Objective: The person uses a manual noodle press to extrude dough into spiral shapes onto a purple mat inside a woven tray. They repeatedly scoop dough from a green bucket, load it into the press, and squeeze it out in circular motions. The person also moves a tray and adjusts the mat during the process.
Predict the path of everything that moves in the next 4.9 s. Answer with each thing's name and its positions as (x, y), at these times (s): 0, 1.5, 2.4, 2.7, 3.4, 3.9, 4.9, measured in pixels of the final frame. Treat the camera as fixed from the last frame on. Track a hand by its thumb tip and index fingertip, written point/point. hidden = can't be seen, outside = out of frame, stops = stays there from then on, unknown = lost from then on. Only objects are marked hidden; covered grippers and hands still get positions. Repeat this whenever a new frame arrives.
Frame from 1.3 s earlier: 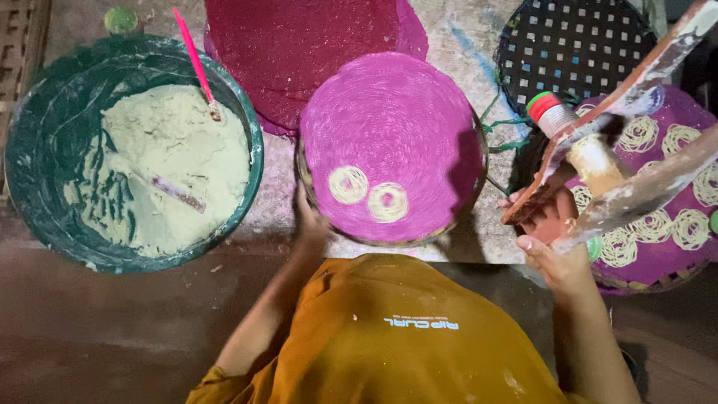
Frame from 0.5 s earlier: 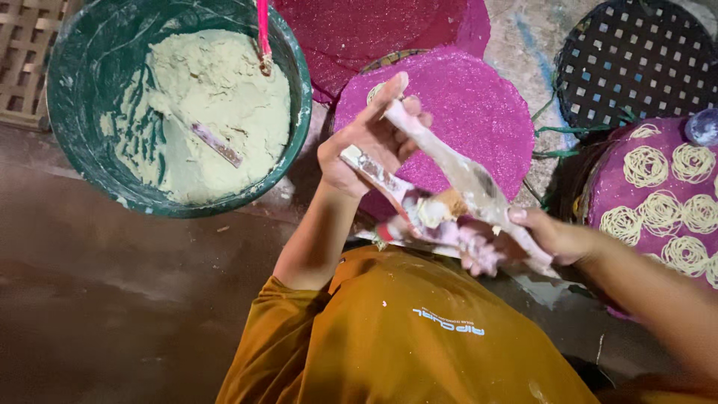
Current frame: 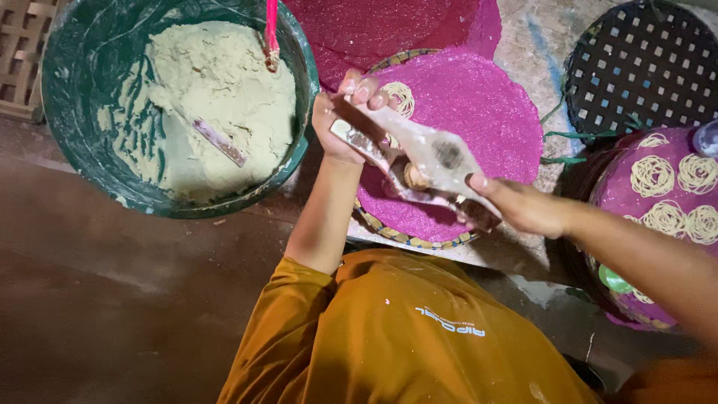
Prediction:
manual noodle press: (426, 166) (462, 148) (473, 111) (472, 109) (501, 98) (468, 175) (468, 158)
left hand: (329, 99)/(345, 96) (383, 182)/(383, 149) (396, 35)/(414, 41) (396, 32)/(413, 39) (429, 101)/(420, 79) (384, 91)/(407, 117) (388, 88)/(421, 101)
right hand: (478, 182)/(467, 214) (514, 173)/(481, 189) (511, 134)/(510, 168) (509, 133)/(506, 169) (526, 134)/(512, 156) (510, 197)/(506, 229) (513, 184)/(498, 187)

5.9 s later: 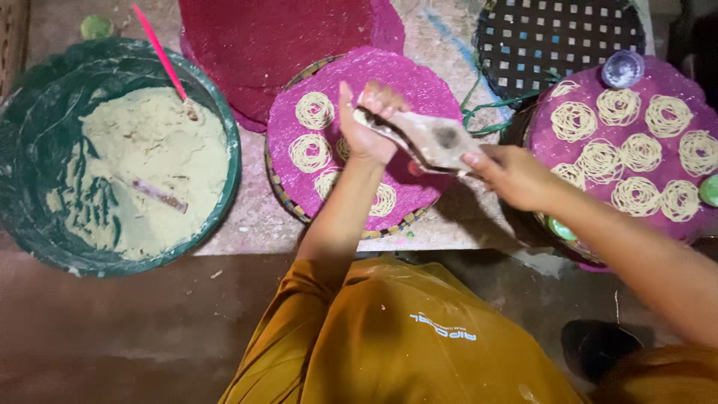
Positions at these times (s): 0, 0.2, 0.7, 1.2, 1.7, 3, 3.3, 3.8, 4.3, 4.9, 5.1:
manual noodle press: (430, 140) (433, 152) (441, 143) (460, 127) (380, 166) (36, 178) (30, 188) (13, 192) (6, 188) (106, 177) (98, 191)
flat dough scraper stick: (159, 195) (159, 195) (159, 195) (159, 195) (159, 195) (159, 195) (150, 158) (126, 158) (166, 196) (58, 181) (91, 177)
left hand: (337, 81)/(364, 105) (349, 96)/(370, 116) (357, 90)/(377, 109) (399, 112)/(412, 129) (394, 190)/(403, 156) (78, 197)/(54, 179) (62, 196)/(23, 186) (44, 194)/(6, 184) (40, 188)/outside (148, 183)/(123, 158) (130, 196)/(111, 173)
right hand: (469, 157)/(472, 164) (471, 164)/(480, 185) (477, 154)/(486, 173) (495, 149)/(498, 166) (448, 205)/(457, 144) (102, 136)/(71, 100) (161, 156)/(163, 141) (131, 158)/(138, 151) (179, 196)/(174, 193) (107, 170)/(94, 167) (165, 140)/(160, 140)

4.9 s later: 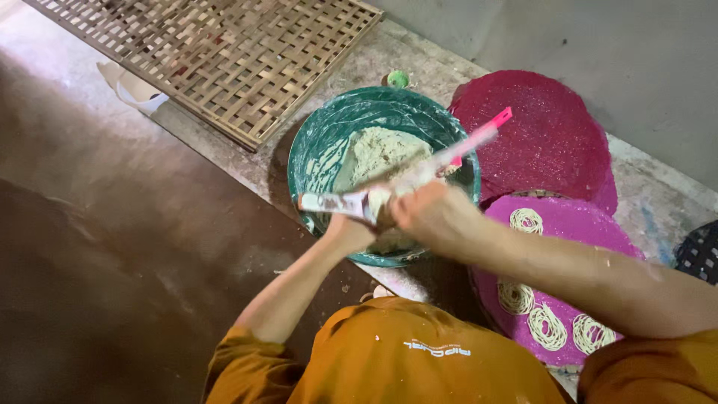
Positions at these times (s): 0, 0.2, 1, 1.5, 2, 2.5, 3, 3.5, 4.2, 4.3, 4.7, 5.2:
manual noodle press: (376, 200) (359, 202) (373, 190) (373, 188) (349, 158) (334, 151) (480, 230) (603, 333) outside outside outside (605, 351)
woven tray with purple mat: (558, 283) (558, 283) (558, 283) (558, 283) (558, 283) (558, 283) (558, 283) (558, 283) (552, 294) (547, 291) (536, 295) (556, 301)
flat dough scraper stick: (387, 200) (405, 209) (389, 186) (388, 192) (357, 152) (359, 183) (382, 205) (404, 226) stops
left hand: (399, 222)/(394, 194) (375, 219)/(374, 197) (391, 217)/(387, 182) (387, 205)/(386, 168) (350, 165)/(330, 125) (347, 155)/(313, 124) (428, 281)/(453, 264) (598, 352)/(617, 323) (497, 322)/(466, 277) (483, 333)/(458, 289) (459, 249)/(453, 228) (539, 253)/(567, 244)
right hand: (416, 210)/(408, 203) (473, 219)/(471, 218) (422, 206)/(413, 200) (412, 212)/(410, 203) (394, 201)/(380, 170) (399, 219)/(386, 199) (575, 225)/(502, 168) outside outside outside outside outside/(596, 385)

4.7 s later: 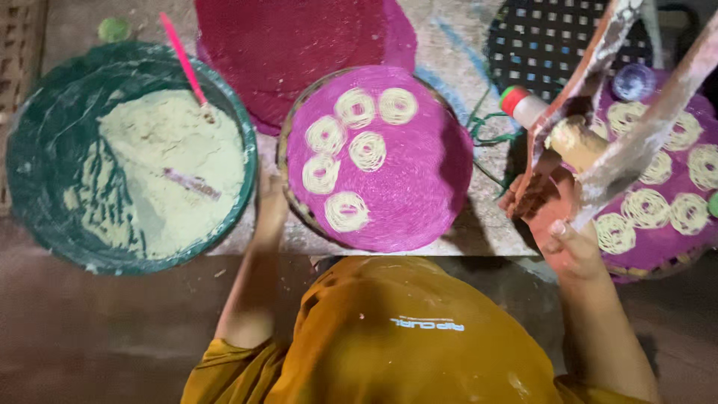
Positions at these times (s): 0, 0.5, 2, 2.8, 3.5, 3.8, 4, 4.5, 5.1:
manual noodle press: (581, 146) (405, 184) (392, 147) (421, 178) (427, 122) (433, 129) (435, 120) (465, 103) (456, 168)
left hand: (277, 164)/(264, 146) (297, 133)/(329, 103) (302, 99)/(336, 95) (316, 100)/(364, 87) (339, 62)/(357, 74) (349, 67)/(365, 81) (350, 60)/(375, 64) (395, 139)/(391, 125) (372, 100)/(393, 126)
right hand: (555, 225)/(536, 164) (467, 202)/(427, 212) (433, 158)/(437, 186) (472, 179)/(454, 212) (464, 142)/(470, 166) (472, 143)/(482, 172) (475, 136)/(478, 162) (492, 133)/(482, 149) (496, 189)/(498, 207)

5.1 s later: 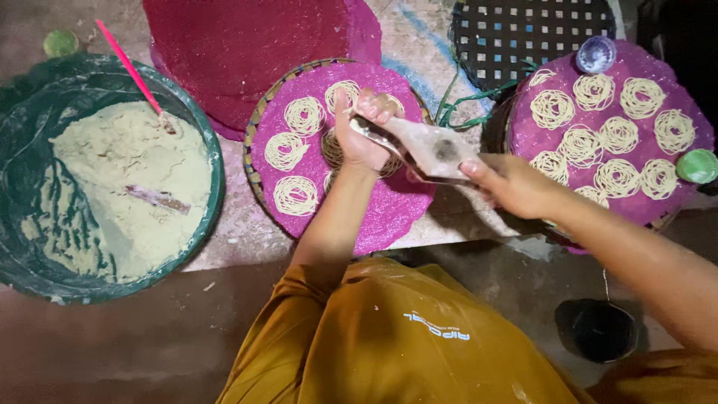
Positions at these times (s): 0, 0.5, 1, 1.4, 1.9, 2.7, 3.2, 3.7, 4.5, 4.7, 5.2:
manual noodle press: (429, 149) (425, 150) (439, 139) (469, 115) (402, 174) (394, 158) (399, 142) (417, 120) (227, 363) (174, 370) (47, 206)
flat dough scraper stick: (157, 199) (157, 199) (157, 199) (157, 199) (157, 199) (157, 199) (157, 199) (157, 199) (157, 199) (157, 199) (150, 181)
left hand: (337, 89)/(361, 113) (338, 84)/(359, 106) (373, 97)/(405, 122) (405, 153)/(396, 143) (295, 125)/(323, 144) (298, 123)/(318, 141) (348, 147)/(365, 149) (357, 204)/(368, 179) (257, 308)/(264, 317) (161, 342)/(178, 342) (92, 259)/(103, 245)
right hand: (471, 167)/(475, 185) (463, 160)/(467, 178) (477, 157)/(480, 177) (498, 146)/(494, 160) (441, 180)/(448, 199) (432, 162)/(446, 173) (438, 153)/(447, 167) (458, 145)/(450, 164) (296, 329)/(311, 279) (249, 330)/(273, 288) outside

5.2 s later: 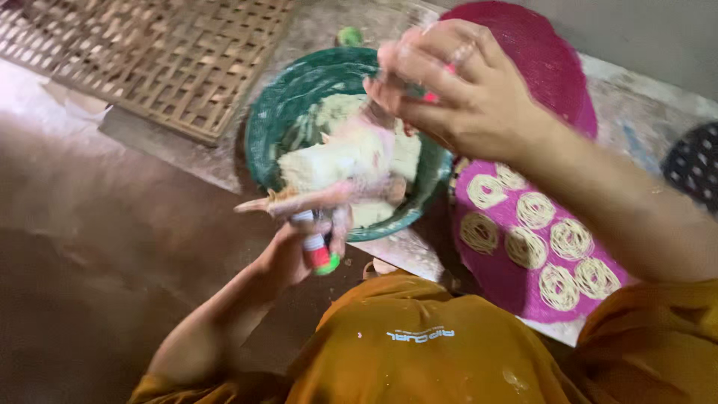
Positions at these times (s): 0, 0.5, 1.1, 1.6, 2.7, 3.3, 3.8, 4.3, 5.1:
manual noodle press: (337, 168) (272, 155) (276, 155) (326, 188) (290, 151) (287, 137) (321, 184) (319, 167) (294, 135)
flat dough scraper stick: (372, 175) (368, 161) (363, 200) (369, 179) (312, 137) (327, 170) (338, 181) (307, 143) (345, 143)
left hand: (340, 221)/(347, 214) (293, 169)/(274, 154) (295, 164)/(279, 146) (336, 187)/(318, 151) (304, 152)/(278, 122) (296, 142)/(248, 97) (337, 192)/(338, 167) (335, 184)/(327, 158) (307, 147)/(283, 114)
right hand: (413, 121)/(405, 98) (368, 153)/(373, 145) (382, 212)/(366, 200) (396, 185)/(397, 182) (355, 182)/(340, 153) (372, 182)/(359, 165) (375, 191)/(367, 183) (357, 151)/(348, 139) (363, 158)/(357, 139)

